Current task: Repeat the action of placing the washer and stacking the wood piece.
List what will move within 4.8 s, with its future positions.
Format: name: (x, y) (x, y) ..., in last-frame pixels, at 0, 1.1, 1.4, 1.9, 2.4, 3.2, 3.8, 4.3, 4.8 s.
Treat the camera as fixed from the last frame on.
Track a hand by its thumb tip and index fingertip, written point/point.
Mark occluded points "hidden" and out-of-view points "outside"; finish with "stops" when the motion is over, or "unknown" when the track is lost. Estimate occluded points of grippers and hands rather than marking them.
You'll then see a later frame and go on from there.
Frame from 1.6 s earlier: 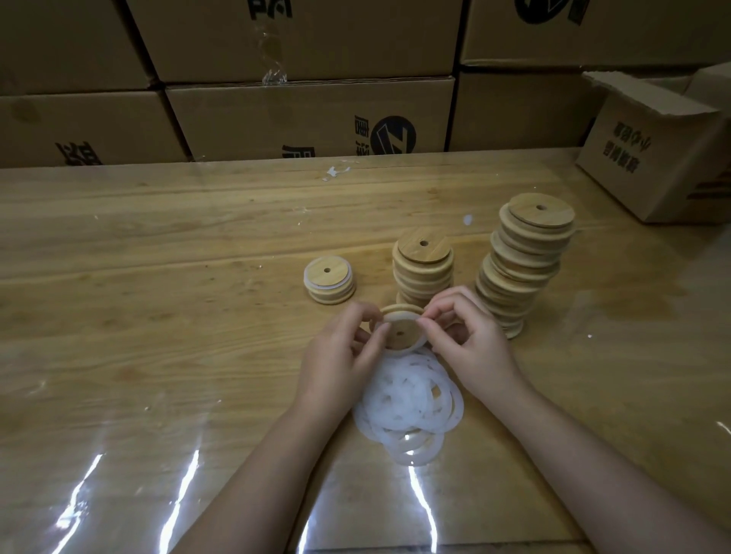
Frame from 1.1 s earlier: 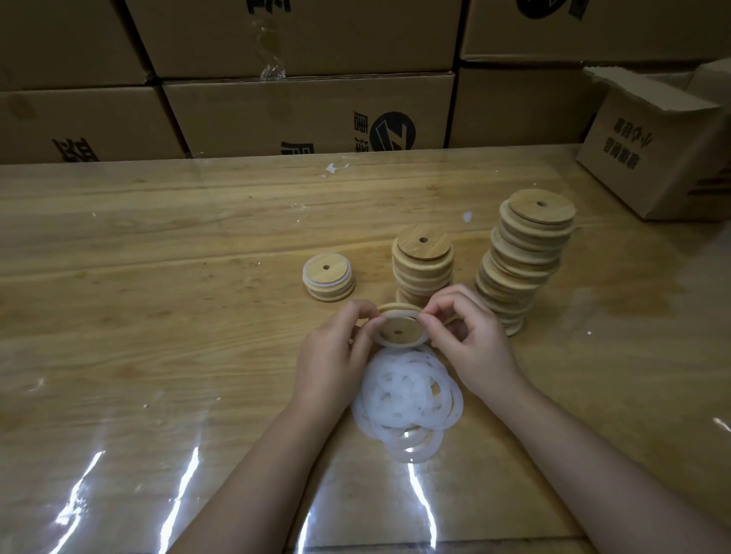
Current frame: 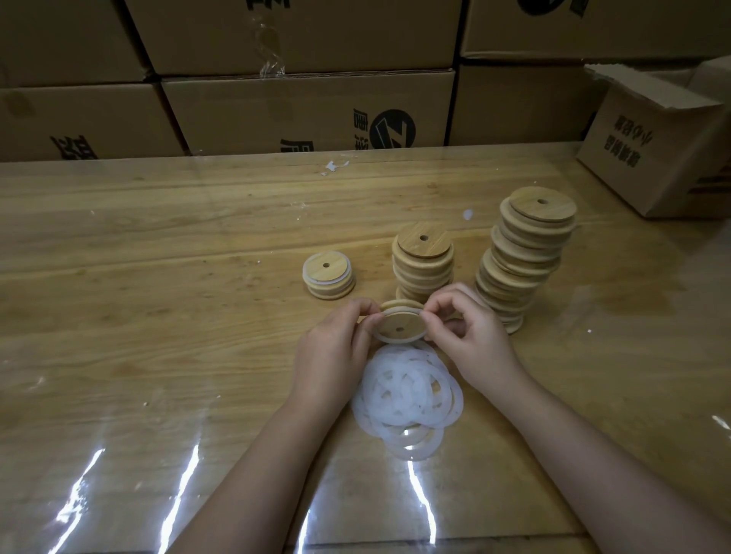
round wooden lid with hole: (400, 323) (389, 324) (386, 326) (389, 324) (386, 321) (386, 323) (388, 316) stops
left hand: (377, 315)/(377, 315) (379, 316)/(384, 302) (388, 320)/(385, 306) (392, 324)/(394, 305) (385, 321)/(386, 301) (390, 325)/(389, 301) (387, 320)/(386, 301) (383, 315)/(384, 294) (386, 314)/(388, 293)
right hand: (421, 315)/(424, 317) (416, 325)/(415, 325) (413, 333)/(416, 329) (420, 323)/(418, 319) (418, 327)/(418, 323) (417, 324)/(416, 322) stops

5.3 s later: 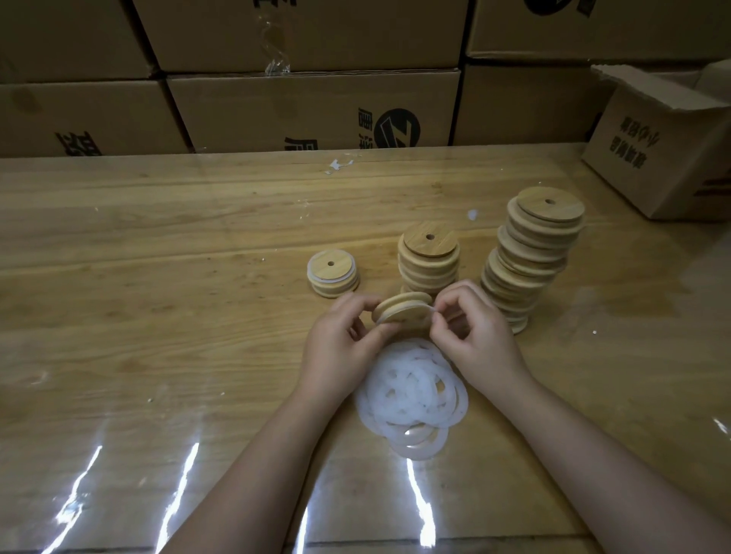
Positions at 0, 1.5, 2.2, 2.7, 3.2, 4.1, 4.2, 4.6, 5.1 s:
round wooden lid with hole: (403, 311) (402, 316) (400, 313) (401, 315) (403, 315) (315, 268) (314, 269) (314, 268) (323, 263)
translucent white ring washer: (404, 318) (403, 322) (403, 317) (403, 319) (403, 319) (315, 268) (314, 269) (314, 268) (323, 263)
left hand: (397, 326)/(392, 308) (391, 323)/(387, 306) (392, 320)/(391, 304) (389, 329)/(388, 314) (385, 324)/(388, 302) (307, 274)/(310, 281) (309, 274)/(312, 282) (319, 281)/(294, 272) (325, 295)/(309, 280)
right hand: (434, 315)/(435, 314) (429, 325)/(432, 322) (427, 323)/(435, 346) (434, 319)/(431, 318) (438, 315)/(437, 317) (435, 320)/(435, 323) stops

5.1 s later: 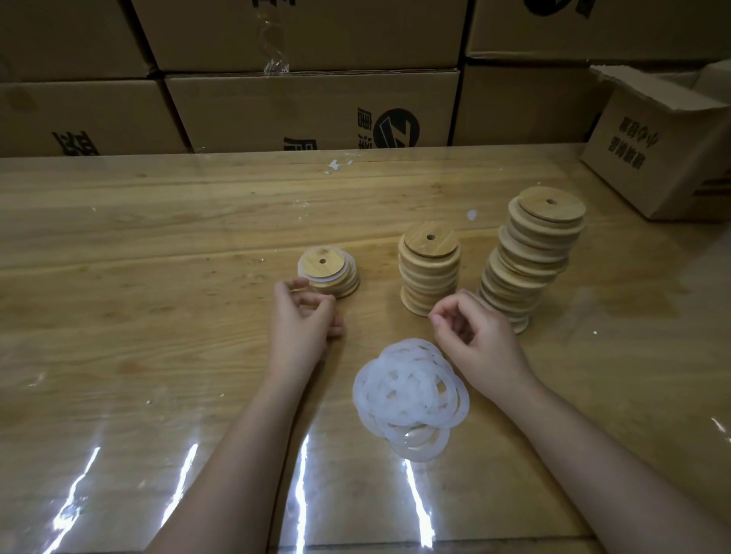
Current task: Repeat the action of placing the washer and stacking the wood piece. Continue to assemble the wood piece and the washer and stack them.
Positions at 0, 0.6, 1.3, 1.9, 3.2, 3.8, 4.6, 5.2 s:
round wooden lid with hole: (429, 241) (429, 241) (429, 241) (431, 247) (362, 298) (381, 307) (410, 322) (410, 324)
translucent white ring washer: hidden hidden hidden hidden (416, 366) (411, 350) (412, 333) (410, 329)
left hand: (325, 296)/(309, 280) (331, 302)/(321, 280) (332, 304)/(311, 267) (332, 298)/(327, 274) (357, 289)/(360, 279) (378, 311)/(367, 292) (398, 317)/(401, 319) (392, 312)/(395, 311)
right hand: (434, 320)/(432, 323) (435, 319)/(434, 323) (447, 305)/(445, 291) (438, 303)/(421, 280) (415, 369)/(418, 365) (418, 334)/(418, 330) (425, 317)/(429, 317) (432, 311)/(431, 312)

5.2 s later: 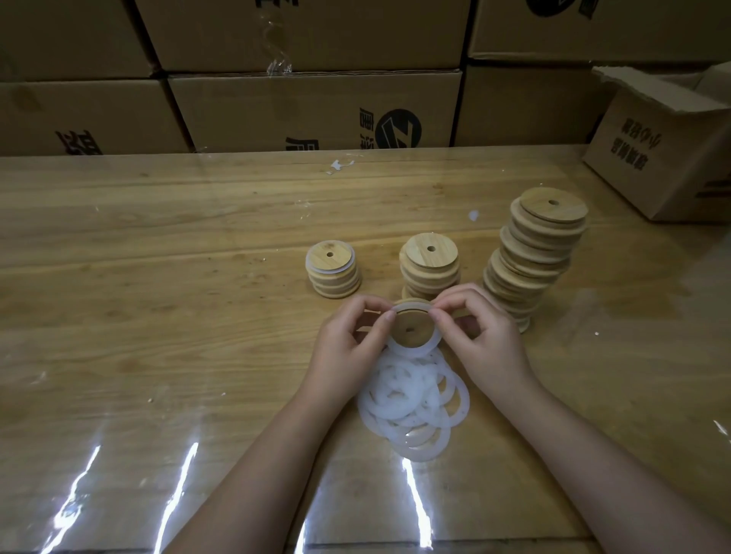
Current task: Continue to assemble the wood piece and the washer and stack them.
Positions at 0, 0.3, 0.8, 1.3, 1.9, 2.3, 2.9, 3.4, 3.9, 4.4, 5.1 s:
left hand: (393, 312)/(396, 311) (391, 311)/(395, 312) (380, 309)/(385, 312) (393, 313)/(391, 307) (390, 309)/(389, 309) (382, 306)/(380, 307) (409, 323)/(411, 307) (403, 318)/(405, 304) (403, 324)/(396, 310) stops
right hand: (433, 311)/(432, 312) (433, 311)/(432, 312) (431, 312)/(431, 314) (430, 318)/(429, 318) (428, 321)/(427, 321) (423, 330)/(423, 332) (430, 319)/(431, 316) (432, 320)/(429, 320) (429, 327)/(429, 322) (432, 322)/(430, 318) (431, 329)/(429, 329)

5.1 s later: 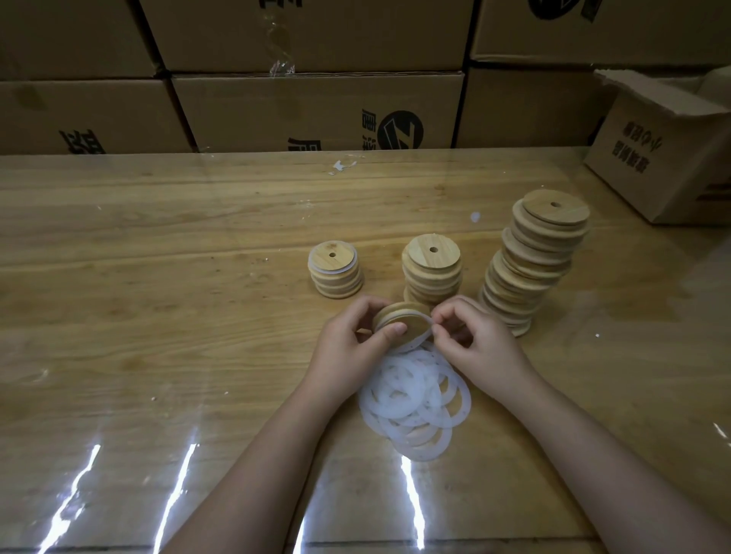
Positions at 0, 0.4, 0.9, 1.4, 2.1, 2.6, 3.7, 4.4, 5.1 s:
translucent white ring washer: (405, 330) (409, 329) (409, 328) (405, 327) (410, 328) (407, 327) (408, 323) (409, 321) (394, 320)
left hand: (404, 325)/(403, 313) (406, 327)/(406, 309) (407, 324)/(407, 308) (406, 328)/(403, 306) (408, 327)/(411, 303) (402, 333)/(409, 307) (401, 327)/(403, 297) (404, 325)/(406, 298) (383, 309)/(379, 290)
right hand: (433, 329)/(431, 330) (434, 326)/(434, 324) (434, 324)/(436, 322) (430, 332)/(429, 331) (437, 325)/(440, 325) (433, 327)/(432, 327) (437, 322)/(435, 321) (439, 317)/(436, 318) (417, 339)/(417, 293)

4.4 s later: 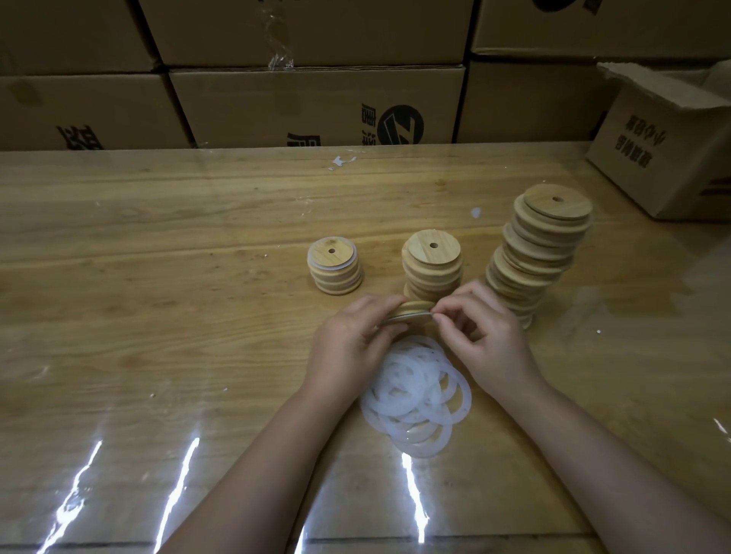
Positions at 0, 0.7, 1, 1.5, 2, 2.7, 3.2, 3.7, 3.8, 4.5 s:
round wooden lid with hole: (409, 313) (393, 315) (394, 319) (320, 264) (321, 259) (324, 250) (326, 245) stops
translucent white ring washer: (409, 318) (394, 316) (395, 319) (320, 264) (321, 259) (324, 250) (326, 245) stops
left hand: (404, 322)/(406, 294) (383, 306)/(379, 286) (382, 304)/(383, 291) (312, 281)/(299, 254) (310, 273)/(298, 268) (317, 283)/(311, 273) (320, 288)/(305, 257) (334, 291)/(304, 255) (332, 287)/(315, 257) (365, 295)/(385, 302)
right hand: (439, 313)/(436, 314) (417, 335)/(417, 289) (414, 339)/(410, 298) (426, 324)/(415, 326) (425, 325)/(415, 329) (427, 324)/(418, 329) (427, 324)/(418, 329) (449, 304)/(436, 282) stops

